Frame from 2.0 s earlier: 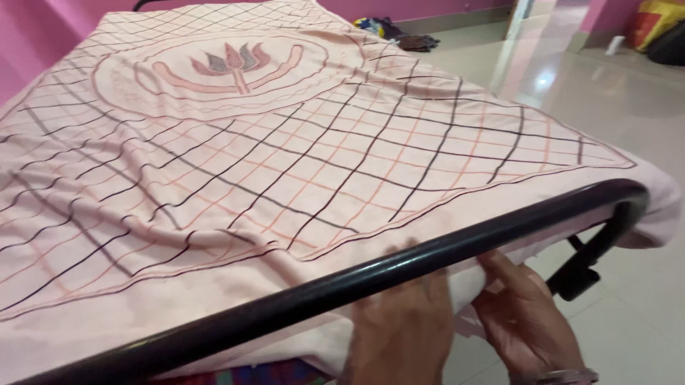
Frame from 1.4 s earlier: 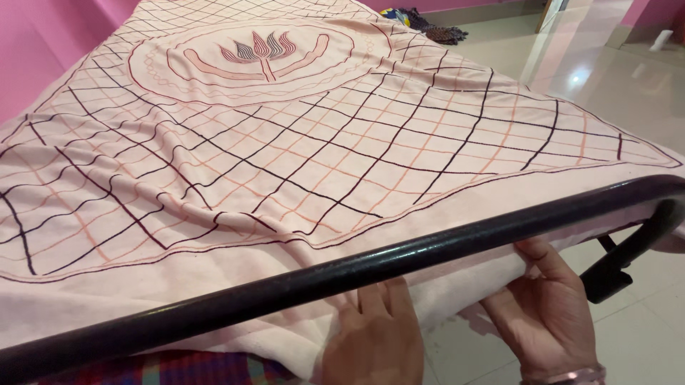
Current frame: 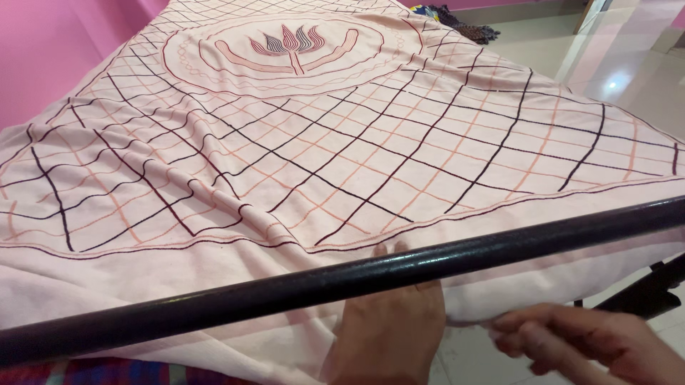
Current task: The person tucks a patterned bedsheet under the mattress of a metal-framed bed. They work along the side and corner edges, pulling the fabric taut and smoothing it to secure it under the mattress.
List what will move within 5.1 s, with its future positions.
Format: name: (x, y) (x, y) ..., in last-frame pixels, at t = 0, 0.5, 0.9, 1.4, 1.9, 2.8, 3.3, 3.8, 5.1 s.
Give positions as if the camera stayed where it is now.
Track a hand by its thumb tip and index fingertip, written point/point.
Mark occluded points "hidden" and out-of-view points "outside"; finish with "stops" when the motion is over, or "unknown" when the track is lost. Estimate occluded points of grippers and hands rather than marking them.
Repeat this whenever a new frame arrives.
pale pink patterned bedsheet: (318, 142) (315, 139) (313, 141) (309, 140) (297, 145) (279, 150) (274, 157) (256, 159) (236, 172)
left hand: (419, 290)/(415, 256) (431, 276)/(424, 243) (418, 264)/(417, 232) (421, 296)/(429, 262) (343, 278)/(335, 241) (335, 345)/(331, 266) (337, 332)/(327, 259) (325, 359)/(335, 268) (227, 348)/(248, 312)
right hand: (528, 334)/(516, 328) (439, 338)/(431, 295) (436, 320)/(426, 277) (463, 368)/(448, 323) (418, 331)/(408, 255) (392, 325)/(359, 240) (367, 330)/(338, 263) (372, 323)/(356, 241) (331, 371)/(322, 291)

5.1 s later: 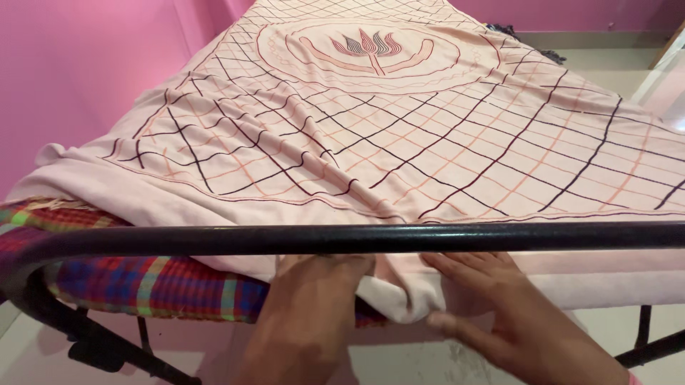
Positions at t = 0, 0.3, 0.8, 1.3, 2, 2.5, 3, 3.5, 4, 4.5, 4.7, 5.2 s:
pale pink patterned bedsheet: (372, 143) (375, 145) (376, 145) (380, 145) (377, 147) (376, 148) (379, 147) (385, 145) stops
left hand: (347, 287)/(365, 262) (372, 295)/(362, 287) (380, 306)/(354, 314) (353, 364)/(345, 339) (331, 332)/(345, 288) (346, 361)/(338, 355) (393, 326)/(393, 248) (396, 283)/(398, 231) (427, 346)/(424, 323) (444, 299)/(400, 267) (429, 297)/(420, 285) (397, 282)/(374, 280)
right hand: (434, 324)/(427, 257) (419, 335)/(405, 260) (450, 333)/(423, 312) (433, 361)/(417, 335) (419, 321)/(403, 302) outside/(418, 380) (455, 328)/(449, 306) (439, 322)/(444, 275) (435, 309)/(439, 268) (467, 304)/(469, 273) (461, 289)/(456, 267) (451, 269)/(456, 253)

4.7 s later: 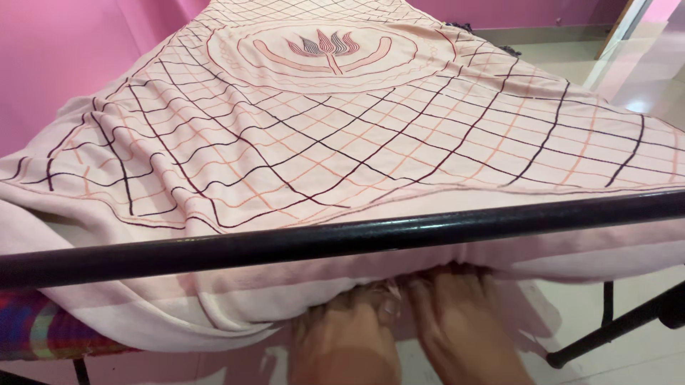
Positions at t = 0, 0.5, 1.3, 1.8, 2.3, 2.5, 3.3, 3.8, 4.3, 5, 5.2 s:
pale pink patterned bedsheet: (335, 141) (330, 140) (326, 143) (327, 142) (325, 143) (328, 143) (320, 144) stops
left hand: (388, 306)/(380, 293) (353, 292)/(331, 291) (351, 288)/(335, 291) (367, 301)/(344, 290) (398, 305)/(350, 274) (384, 311)/(369, 299) (389, 295)/(380, 275) (407, 316)/(390, 297) (329, 312)/(342, 232) (338, 274)/(348, 262) (321, 310)/(340, 251)
right hand: (420, 293)/(416, 269) (409, 272)/(415, 254) (405, 283)/(403, 279) (427, 299)/(423, 285) (411, 302)/(408, 276) (403, 292)/(402, 277) (452, 274)/(459, 279) (448, 299)/(458, 286) (432, 316)/(420, 253) (420, 287)/(407, 253) (418, 290)/(409, 266)

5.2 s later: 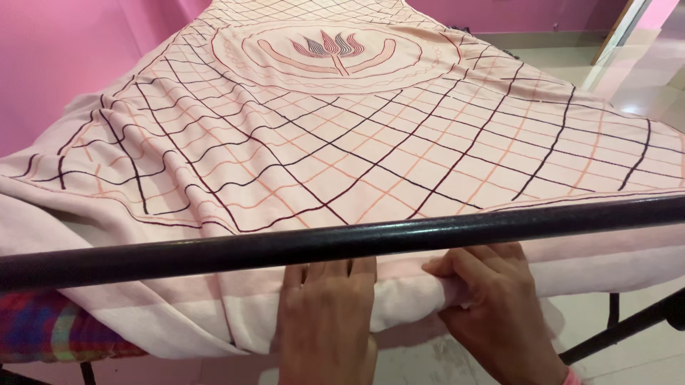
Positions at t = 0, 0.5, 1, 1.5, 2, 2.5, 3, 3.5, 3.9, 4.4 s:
pale pink patterned bedsheet: (340, 143) (342, 143) (343, 139) (340, 141) (342, 141) (332, 149) (322, 148) (301, 152) (279, 158) (288, 158)
left hand: (345, 310)/(363, 250) (360, 329)/(360, 248) (399, 278)/(371, 223) (405, 289)/(374, 233) (285, 292)/(270, 289) (182, 309)/(153, 381) (173, 349)/outside (133, 325)/(136, 342) (113, 337)/(116, 300) (117, 364)/(149, 288)
right hand: (442, 290)/(435, 266) (440, 314)/(433, 275) (421, 263)/(416, 231) (419, 269)/(416, 251) (412, 282)/(404, 256) (368, 318)/(365, 287) (308, 338)/(300, 294) (246, 377)/(241, 301) (246, 359)/(225, 290) (243, 358)/(231, 306)

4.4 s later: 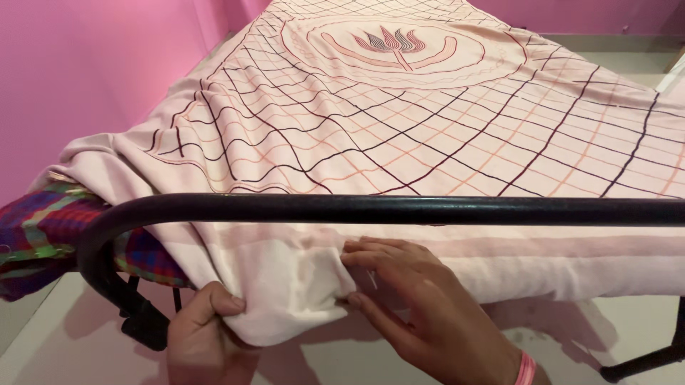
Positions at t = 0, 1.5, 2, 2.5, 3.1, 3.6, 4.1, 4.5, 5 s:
pale pink patterned bedsheet: (392, 138) (399, 140) (397, 137) (414, 138) (424, 136) stops
left hand: (235, 299)/(252, 243) (241, 310)/(260, 290) (272, 333)/(292, 328) (254, 279)/(283, 269) (265, 236)/(289, 209) (298, 243)/(267, 211) (304, 247)/(282, 222) (305, 247)/(284, 227) (366, 318)/(359, 312)
right hand: (355, 301)/(346, 257) (336, 378)/(342, 370) (382, 338)/(376, 322) (399, 344)/(401, 324) (373, 291)/(381, 268) (379, 277)/(388, 264) (399, 274)/(405, 276) (438, 361)/(456, 291) (476, 340)/(466, 306)

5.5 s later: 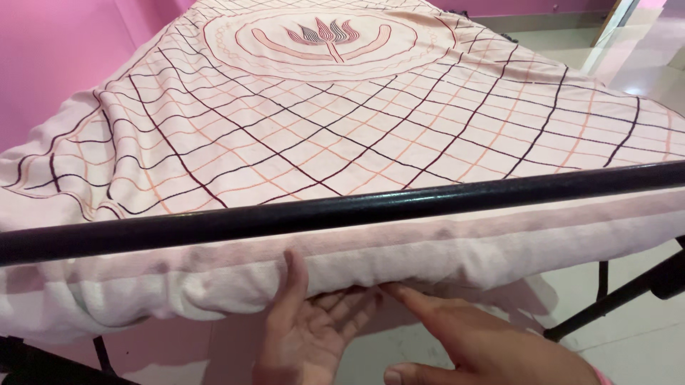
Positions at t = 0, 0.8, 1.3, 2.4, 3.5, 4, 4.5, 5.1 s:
left hand: (293, 256)/(336, 250) (314, 259)/(312, 242) (288, 248)/(296, 243) (322, 250)/(347, 266) (338, 291)/(339, 278) (274, 282)/(259, 267) (287, 278)/(275, 252) (232, 279)/(229, 263)
right hand: (401, 371)/(387, 282) (485, 232)/(468, 235) (492, 220)/(469, 211) (562, 218)/(505, 272) (519, 232)/(499, 218) (525, 261)/(486, 254) (480, 295)/(460, 308) (430, 276)/(353, 295)

